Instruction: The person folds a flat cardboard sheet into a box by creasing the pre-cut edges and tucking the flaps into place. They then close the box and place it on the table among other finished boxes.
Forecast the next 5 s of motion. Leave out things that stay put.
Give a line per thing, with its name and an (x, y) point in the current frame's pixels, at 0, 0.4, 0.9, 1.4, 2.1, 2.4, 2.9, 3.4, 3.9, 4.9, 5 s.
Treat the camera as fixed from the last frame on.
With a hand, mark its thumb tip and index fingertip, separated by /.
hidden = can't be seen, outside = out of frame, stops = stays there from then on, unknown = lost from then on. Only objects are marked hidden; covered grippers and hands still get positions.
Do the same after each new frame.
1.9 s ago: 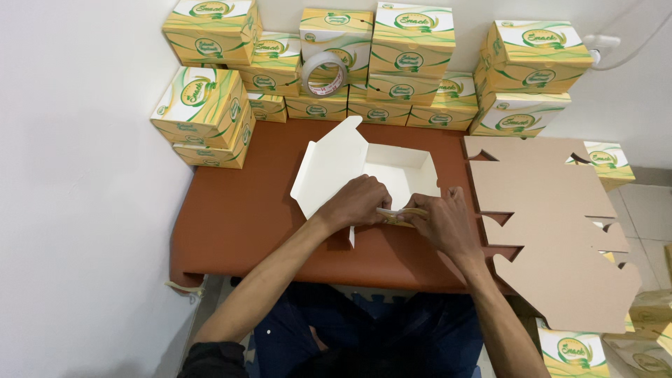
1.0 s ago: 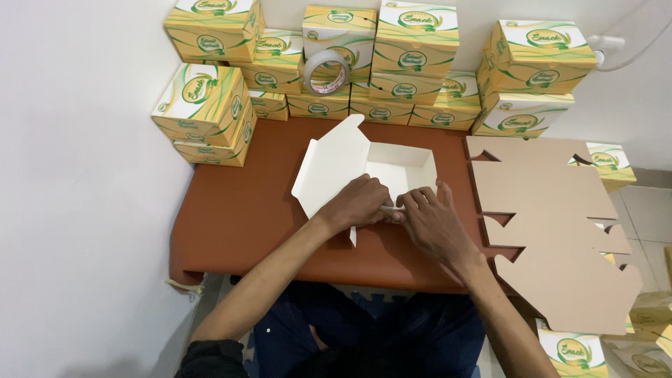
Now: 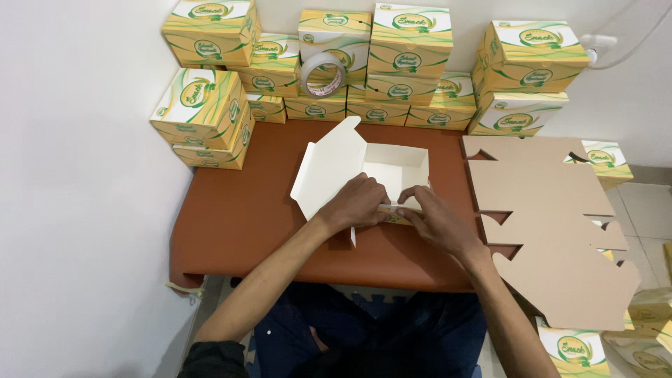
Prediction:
yellow and white cardboard snack box: (384, 178) (387, 181) (383, 178) (384, 178) (385, 178) (386, 177) (385, 176) (384, 177) (385, 178) (391, 193) (393, 193)
left hand: (387, 215)/(384, 208) (341, 217)/(375, 217) (371, 205)/(366, 203) (381, 207)/(386, 194) (385, 220)/(386, 207) (380, 213)/(384, 208) (375, 210)/(378, 208) (378, 209)/(374, 206) (380, 211)/(381, 204) (356, 212)/(363, 215) (355, 209)/(363, 213)
right hand: (403, 215)/(402, 201) (403, 213)/(403, 206) (404, 215)/(406, 209) (402, 216)/(404, 210) (402, 217)/(404, 210) (402, 216)/(404, 208) (402, 213)/(397, 208) (399, 217)/(395, 210) (397, 213)/(397, 212) (399, 239)/(421, 229) (397, 239)/(419, 231)

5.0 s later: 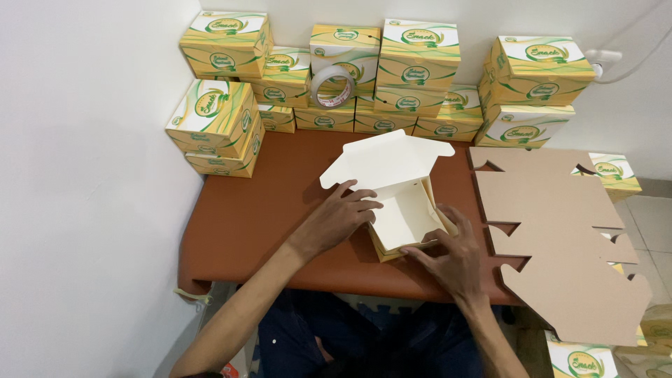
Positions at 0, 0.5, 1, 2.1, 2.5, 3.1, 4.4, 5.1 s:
left hand: (363, 219)/(371, 222) (360, 153)/(338, 148) (369, 150)/(362, 145) (349, 197)/(355, 173) (355, 207)/(358, 176) (354, 222)/(361, 195) (367, 233)/(367, 208) (368, 226)/(368, 207)
right hand: (406, 249)/(428, 241) (448, 171)/(469, 163) (446, 157)/(451, 137) (445, 198)/(443, 162) (438, 210)/(442, 176) (441, 223)/(435, 189) (432, 235)/(436, 199) (429, 232)/(434, 201)

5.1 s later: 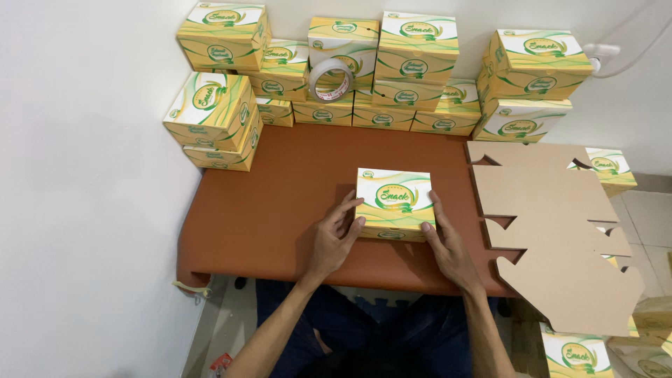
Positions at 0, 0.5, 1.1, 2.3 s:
yellow and white cardboard snack box: (395, 204) (398, 205) (396, 204) (281, 142)
left hand: (366, 219)/(365, 200) (394, 194)/(389, 169) (393, 205)/(384, 173) (304, 171)/(285, 147)
right hand: (425, 225)/(431, 194) (419, 187)/(429, 165) (412, 200)/(428, 176) (300, 136)/(308, 121)

